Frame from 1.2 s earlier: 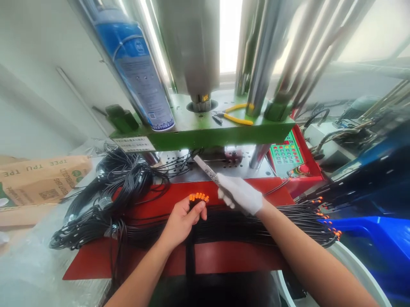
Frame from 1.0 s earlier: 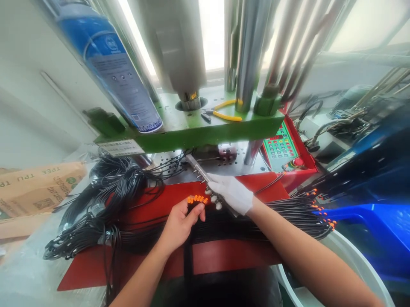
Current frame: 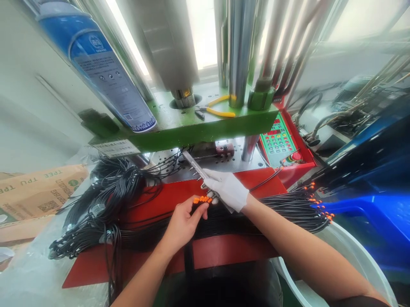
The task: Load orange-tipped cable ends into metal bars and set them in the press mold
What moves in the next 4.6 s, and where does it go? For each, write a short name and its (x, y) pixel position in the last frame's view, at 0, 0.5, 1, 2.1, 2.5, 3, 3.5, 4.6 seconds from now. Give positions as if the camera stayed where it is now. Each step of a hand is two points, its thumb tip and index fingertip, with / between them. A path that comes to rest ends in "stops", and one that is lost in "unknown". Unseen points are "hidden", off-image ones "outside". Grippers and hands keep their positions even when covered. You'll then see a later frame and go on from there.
metal bar with pins: (207, 181) (206, 180) (203, 177) (203, 178) (201, 177) (200, 177) (197, 181) (199, 182)
bunch of orange-tipped black cables: (197, 208) (195, 205) (191, 202) (193, 200) (192, 201) (193, 203) (195, 203) (192, 206)
left hand: (207, 205)/(205, 218) (205, 199)/(207, 205) (199, 198)/(199, 203) (198, 193)/(201, 197) (198, 195)/(198, 197) (199, 197)/(197, 201) (202, 197)/(198, 202) (194, 200)/(194, 206)
right hand: (206, 182)/(199, 172) (205, 180)/(199, 170) (204, 180)/(198, 169) (204, 180)/(199, 170) (204, 182)/(198, 172) (204, 182)/(196, 172) (203, 187)/(197, 174) (203, 199)/(194, 193)

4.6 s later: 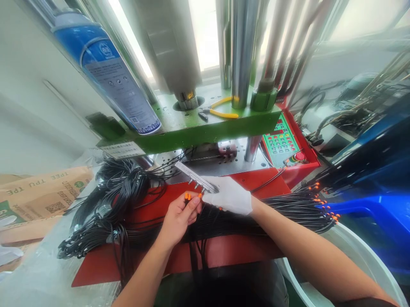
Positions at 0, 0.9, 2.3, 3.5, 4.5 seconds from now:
left hand: (199, 200)/(199, 206) (192, 195)/(193, 198) (195, 193)/(197, 196) (191, 199)/(196, 194) (189, 196)/(193, 195)
right hand: (207, 199)/(199, 193) (204, 199)/(201, 195) (204, 200)/(198, 180) (204, 201)/(196, 183) (204, 202)/(196, 186)

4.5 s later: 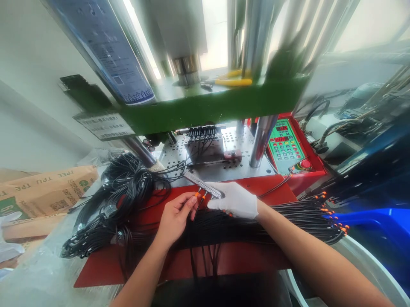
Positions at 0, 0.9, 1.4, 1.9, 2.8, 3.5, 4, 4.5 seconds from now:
metal bar with pins: (211, 190) (212, 203) stops
metal bar with pins: (203, 129) (203, 129) hidden hidden (208, 196) (227, 197) (233, 210) (237, 206)
bunch of orange-tipped black cables: (206, 209) (212, 215) (214, 218) stops
bunch of black cables with molded ends: (199, 144) (199, 144) (193, 150) (196, 174) (223, 209) (230, 227) (231, 245) (219, 235)
left hand: (196, 200)/(199, 199) (192, 173)/(184, 162) (179, 174)/(182, 175) (186, 226)/(190, 216) (199, 203)/(208, 194) (194, 194)/(209, 196) (202, 198)/(220, 207) (209, 235)/(222, 243)
right hand: (211, 206)/(203, 190) (213, 190)/(217, 196) unknown

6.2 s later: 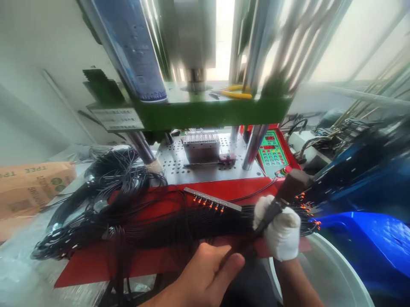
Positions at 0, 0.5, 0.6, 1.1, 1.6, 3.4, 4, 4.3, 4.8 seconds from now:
metal bar with pins: hidden hidden hidden (232, 181) (217, 179) (229, 181) (229, 181) hidden hidden
bunch of orange-tipped black cables: (206, 213) (206, 213) (206, 213) (206, 213) (206, 213) (204, 157) (202, 153) (208, 158) (210, 161)
bunch of black cables with molded ends: (259, 229) (164, 187) (150, 181) (93, 157) hidden hidden hidden hidden hidden

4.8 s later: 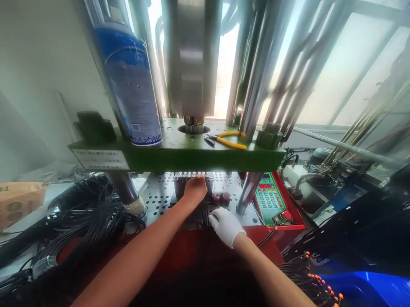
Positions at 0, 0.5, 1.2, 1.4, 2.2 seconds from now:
left hand: (200, 183)/(202, 183) (203, 186)/(206, 181) (200, 187)/(202, 183) (199, 187)/(202, 183) (190, 188)/(193, 184)

